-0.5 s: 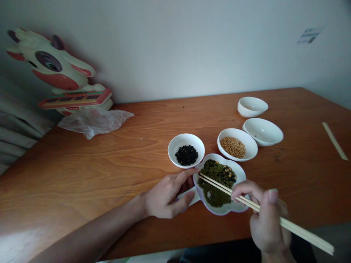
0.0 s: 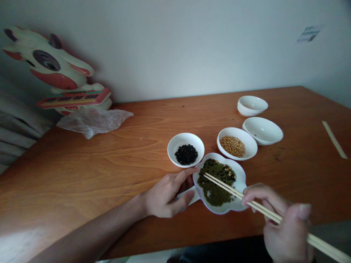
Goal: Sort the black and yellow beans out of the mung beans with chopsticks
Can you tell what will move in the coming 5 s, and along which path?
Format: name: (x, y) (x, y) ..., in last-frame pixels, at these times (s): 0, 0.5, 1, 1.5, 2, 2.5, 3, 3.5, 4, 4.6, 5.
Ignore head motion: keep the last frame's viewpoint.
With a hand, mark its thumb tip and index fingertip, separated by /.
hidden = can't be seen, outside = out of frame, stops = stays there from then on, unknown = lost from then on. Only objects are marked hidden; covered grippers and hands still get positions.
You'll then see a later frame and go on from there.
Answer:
pair of wooden chopsticks: (263, 210) (258, 207) (259, 191) (278, 223) (274, 220) (278, 221) (265, 197) (268, 222) (266, 218) (273, 219) (256, 192)
right hand: (309, 211)/(246, 205) (281, 200)/(239, 201) (330, 193)/(243, 187) (333, 229)/(265, 220) (309, 218)/(256, 214) (325, 225)/(261, 217) (341, 203)/(241, 192) (297, 218)/(250, 216) (295, 215)/(250, 215) (335, 227)/(259, 215) (321, 197)/(238, 188)

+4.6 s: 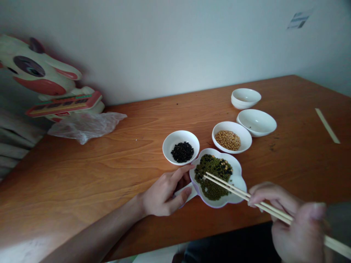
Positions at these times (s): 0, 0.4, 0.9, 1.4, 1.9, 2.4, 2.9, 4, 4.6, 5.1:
pair of wooden chopsticks: (268, 208) (248, 184) (254, 208) (251, 207) (253, 207) (244, 183) (255, 203) (261, 204) (258, 203) (257, 202)
right hand: (325, 211)/(255, 206) (309, 183)/(232, 181) (296, 209)/(246, 208) (288, 205)/(240, 204) (290, 207)/(242, 207) (303, 181)/(231, 180) (291, 201)/(241, 198) (311, 208)/(249, 201) (298, 203)/(245, 199) (292, 200)/(245, 200)

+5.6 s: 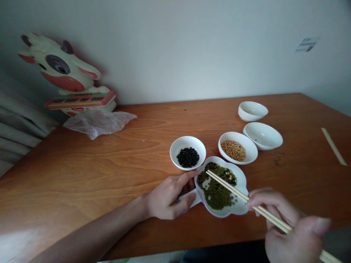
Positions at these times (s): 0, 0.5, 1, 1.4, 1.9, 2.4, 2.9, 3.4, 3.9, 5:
pair of wooden chopsticks: (265, 213) (265, 220) (255, 216) (257, 217) (253, 191) (255, 213) (260, 219) (260, 218) (260, 200) (274, 230)
right hand: (327, 225)/(251, 208) (310, 227)/(248, 215) (290, 216)/(238, 213) (286, 212)/(238, 211) (307, 191)/(237, 187) (289, 211)/(238, 211) (290, 218)/(241, 217) (289, 214)/(244, 215) (309, 203)/(232, 193) (313, 235)/(259, 227)

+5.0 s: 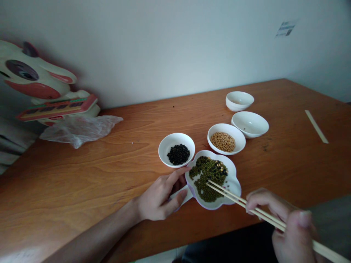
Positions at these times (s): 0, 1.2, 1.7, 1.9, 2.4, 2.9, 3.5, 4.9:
pair of wooden chopsticks: (263, 215) (262, 213) (267, 209) (243, 187) (283, 212) (280, 224) (289, 233) (263, 219)
right hand: (298, 215)/(251, 213) (287, 211)/(247, 209) (340, 222)/(255, 205) (295, 184)/(223, 185) outside/(273, 213) (349, 240)/(269, 222) outside/(275, 228) (300, 228)/(247, 217)

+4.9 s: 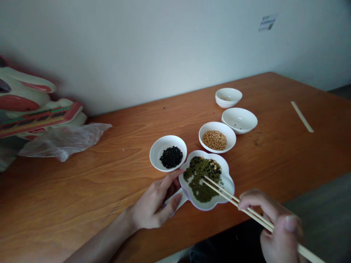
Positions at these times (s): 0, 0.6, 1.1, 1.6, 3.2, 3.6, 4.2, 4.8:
pair of wooden chopsticks: (255, 216) (254, 215) (240, 196) (254, 212) hidden (264, 206) (256, 202) (251, 199)
right hand: (288, 222)/(241, 214) (283, 213)/(240, 211) (282, 199)/(220, 193) (315, 232)/(251, 214) unknown

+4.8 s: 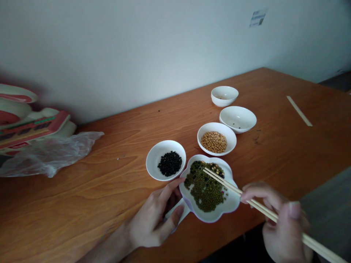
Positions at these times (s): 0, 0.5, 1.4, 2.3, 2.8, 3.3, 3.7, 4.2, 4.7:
pair of wooden chopsticks: (259, 207) (267, 220) (270, 222) (265, 220) (265, 220) (270, 223) (266, 220) (266, 220) (263, 219)
right hand: (287, 204)/(244, 200) (327, 235)/(256, 221) (345, 246)/(260, 223) (327, 247)/(253, 221) (318, 237)/(254, 221) outside/(261, 224) (318, 235)/(256, 219) (302, 228)/(255, 219) (315, 232)/(254, 219)

